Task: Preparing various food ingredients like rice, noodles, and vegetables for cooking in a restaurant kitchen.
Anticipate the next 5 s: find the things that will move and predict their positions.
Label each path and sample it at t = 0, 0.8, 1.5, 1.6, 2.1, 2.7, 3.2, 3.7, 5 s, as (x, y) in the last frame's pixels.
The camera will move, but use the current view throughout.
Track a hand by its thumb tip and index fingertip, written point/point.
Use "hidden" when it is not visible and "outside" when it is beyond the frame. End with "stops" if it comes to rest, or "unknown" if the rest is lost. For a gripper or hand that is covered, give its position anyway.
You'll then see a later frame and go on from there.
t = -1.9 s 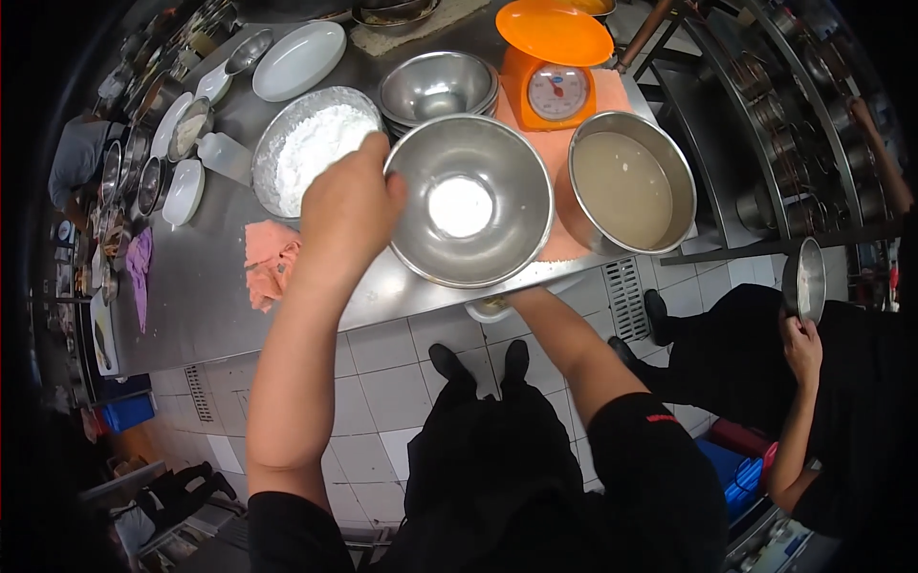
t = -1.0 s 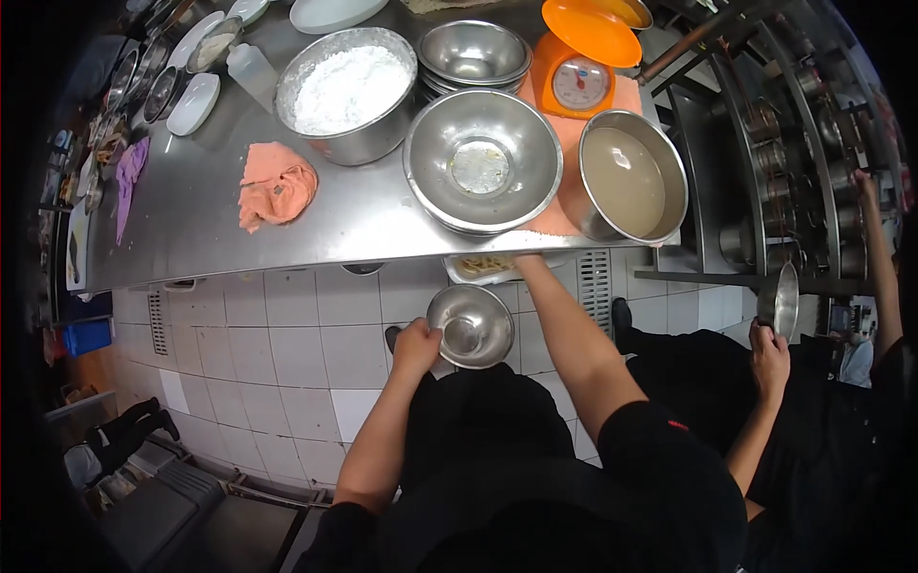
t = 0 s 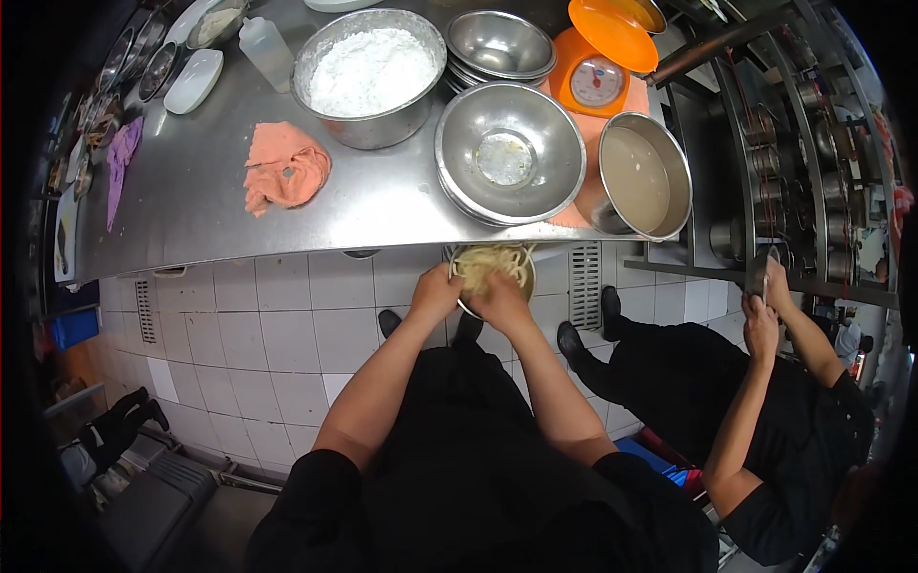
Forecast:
steel mixing bowl: (492, 278) (479, 313) (563, 126) (616, 41) (607, 4) outside stops
portion of thick yellow noodles: (491, 266) (478, 310) (541, 120) (585, 39) (598, 12) outside stops
small handful of yellow noodles: hidden hidden hidden hidden outside outside outside outside (620, 301)
left hand: (458, 279)/(455, 284) (440, 306)/(435, 308) (480, 99)/(486, 105) (518, 27)/(519, 38) (537, 3)/(538, 14) outside outside outside (634, 11)/outside
right hand: (481, 295)/(488, 269) (520, 242)/(502, 250) (558, 187)/(579, 126) (589, 102)/(602, 65) outside outside outside outside (647, 293)/(637, 286)

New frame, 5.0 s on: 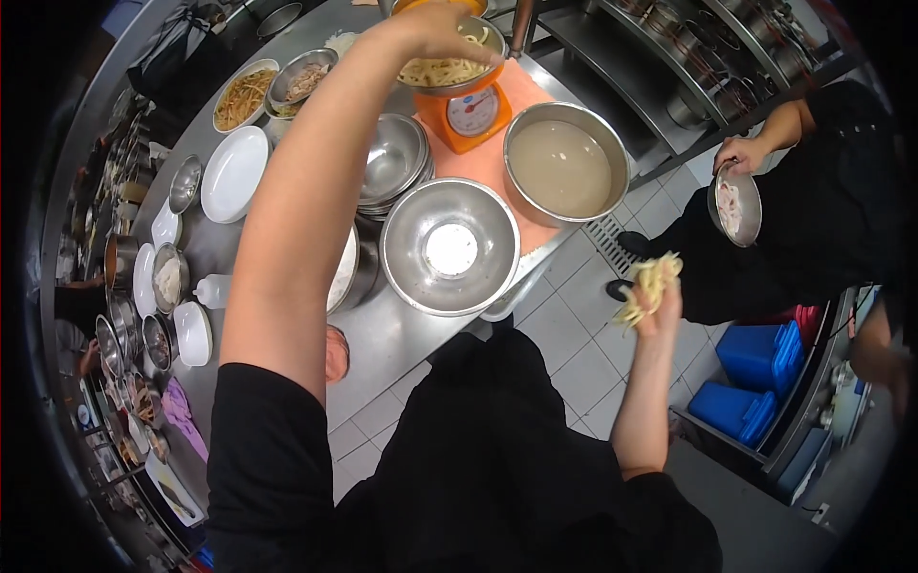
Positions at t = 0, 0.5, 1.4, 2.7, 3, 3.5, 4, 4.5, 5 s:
steel mixing bowl: (450, 54) (450, 75) (367, 166) (367, 166) (367, 166) (367, 166) (367, 166) hidden hidden
portion of thick yellow noodles: (442, 66) (446, 81) (341, 188) (341, 188) (341, 188) hidden hidden hidden hidden
white bowl of stir-fried noodles: (245, 96) (245, 96) (292, 97) (245, 132) (245, 209) (299, 405) (499, 472) (544, 454) (554, 444)
left hand: (478, 43)/(467, 11) (398, 81)/(402, 86) (259, 121)/(261, 125) (204, 170)/(210, 165) (215, 266)/(217, 253) (312, 475)/(293, 458) (545, 496)/(512, 493) (582, 467)/(560, 467) (593, 458)/(569, 460)
right hand: (668, 264)/(656, 264) (525, 283)/(532, 270) (556, 389)/(552, 392) (270, 193)/(269, 182) (289, 165)/(274, 161) (258, 332)/(263, 327) (449, 444)/(449, 431) (388, 386)/(366, 385) (353, 365)/(347, 352)

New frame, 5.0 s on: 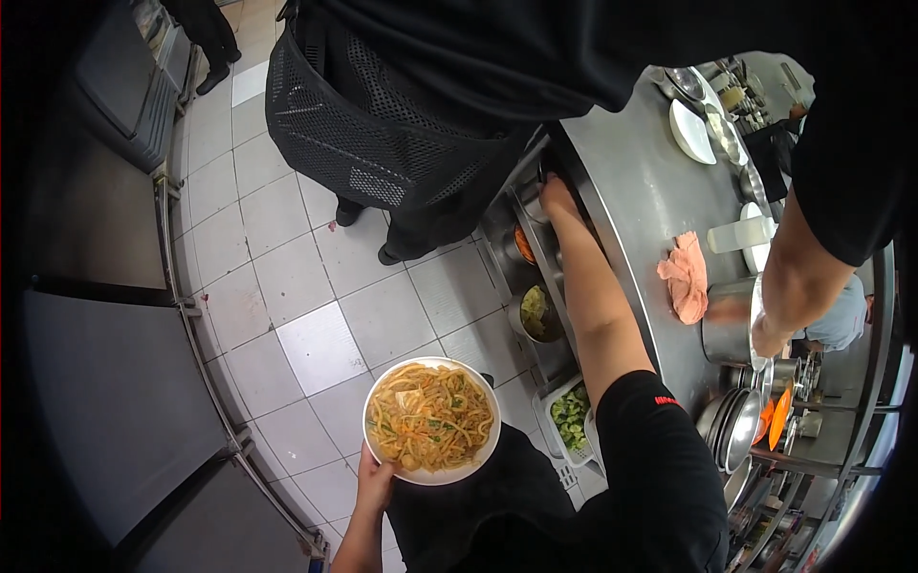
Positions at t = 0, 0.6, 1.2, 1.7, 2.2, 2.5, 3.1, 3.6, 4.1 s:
white bowl of stir-fried noodles: (432, 420) (452, 375) (518, 418) (547, 537) outside outside outside outside outside
left hand: (397, 466)/(383, 430) (407, 419)/(396, 375) (465, 407)/(492, 379) (549, 521)/(568, 509) outside outside outside outside outside
right hand: (540, 180)/(551, 177) (549, 244)/(551, 264) (559, 471)/(569, 470) (510, 564)/(507, 552) outside outside outside stops

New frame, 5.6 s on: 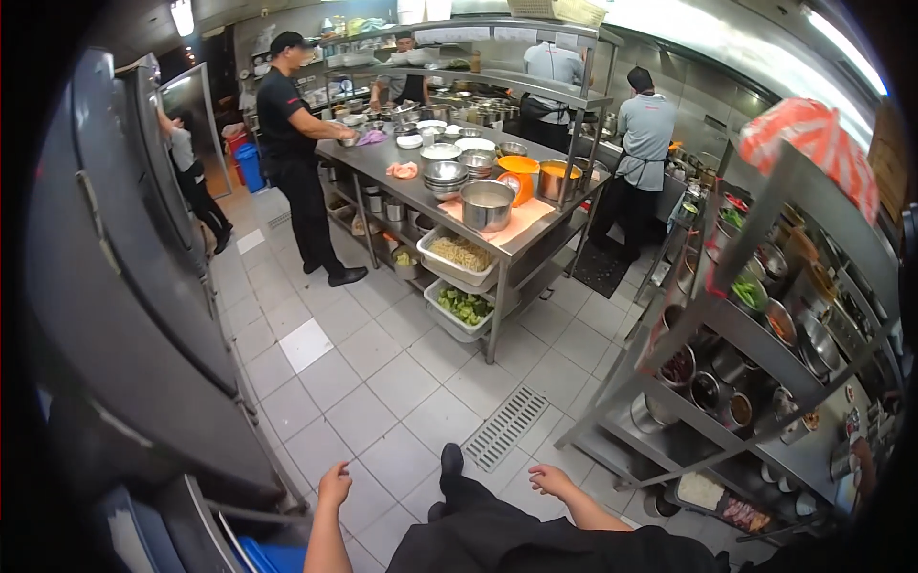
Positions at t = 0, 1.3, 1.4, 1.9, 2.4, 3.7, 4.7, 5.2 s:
left hand: (347, 480)/(344, 463) (460, 123)/(469, 126) (493, 91)/(503, 94) (545, 39)/(552, 40) (559, 44)/(567, 45) (590, 40)/(600, 47) (505, 238)/(506, 243) (502, 241)/(499, 247)
right hand: (531, 480)/(529, 473) (509, 246)/(509, 246) (512, 246)/(512, 245) (500, 237)/(505, 246) (503, 239)/(509, 246) (499, 237)/(505, 242) (516, 244)/(521, 249) (521, 233)/(521, 235)

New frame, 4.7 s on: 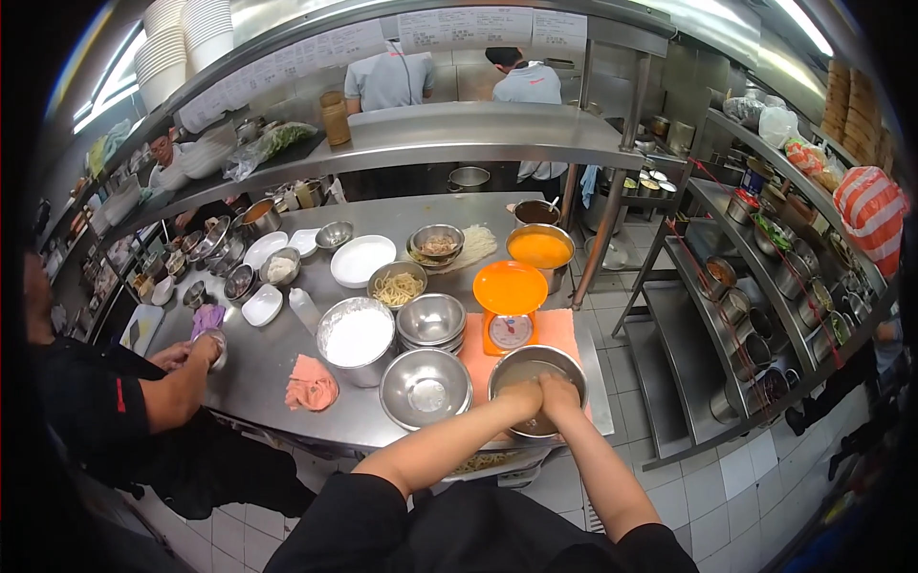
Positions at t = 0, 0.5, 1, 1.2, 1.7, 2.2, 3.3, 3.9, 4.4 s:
steel mixing bowl: (425, 388) (425, 388) (425, 388) (443, 389) (419, 377) (383, 482) (481, 523) (498, 496) (478, 488)
portion of thick yellow noodles: hidden hidden hidden hidden hidden hidden hidden (524, 480) (475, 485)
left hand: (532, 399)/(532, 399) (538, 411)/(531, 413) (531, 436)/(531, 424) (462, 435)/(461, 430) (391, 446)/(397, 447) (349, 498)/(350, 486) (459, 535)/(463, 536) (483, 504)/(475, 501) (454, 497)/(452, 488)
right hand: (538, 388)/(542, 386) (560, 388)/(561, 390) (495, 357)/(499, 343) (480, 364)/(484, 352) (472, 348)/(471, 339) (437, 493)/(445, 479) (502, 440)/(507, 424) (525, 489)/(528, 466) (490, 499)/(482, 485)

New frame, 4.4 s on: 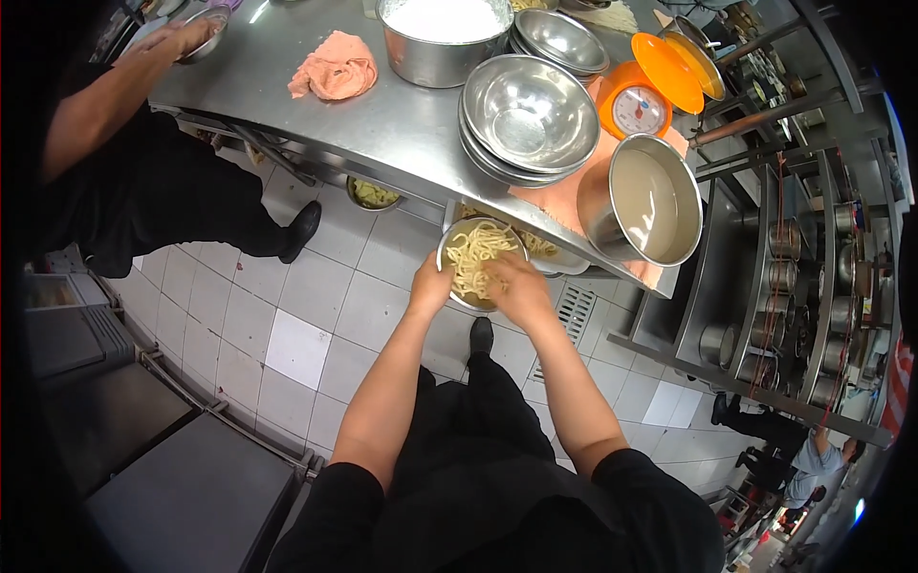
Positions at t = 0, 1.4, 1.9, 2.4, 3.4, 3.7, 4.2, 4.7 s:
steel mixing bowl: (482, 264) (659, 50) (681, 62) (680, 60) (421, 326) (387, 303) (339, 262) (339, 229)
portion of thick yellow noodles: (479, 259) (622, 52) (642, 65) (639, 66) (427, 323) (405, 296) (352, 266) (347, 233)
few yellow noodle strands: hidden hidden hidden hidden (471, 300) (366, 312) (342, 265) hidden
left hand: (448, 265)/(447, 253) (596, 32)/(592, 34) (610, 21)/(581, 36) (606, 37)/(593, 42) (396, 337)/(393, 341) (370, 317)/(368, 323) (325, 282)/(321, 288) (325, 237)/(325, 239)
right hand: (493, 284)/(489, 262) (649, 61)/(646, 48) (530, 312)/(515, 301) (463, 232)/(467, 225) (471, 300)/(468, 299) (394, 317)/(390, 313) (356, 273)/(348, 258) (426, 184)/(435, 178)

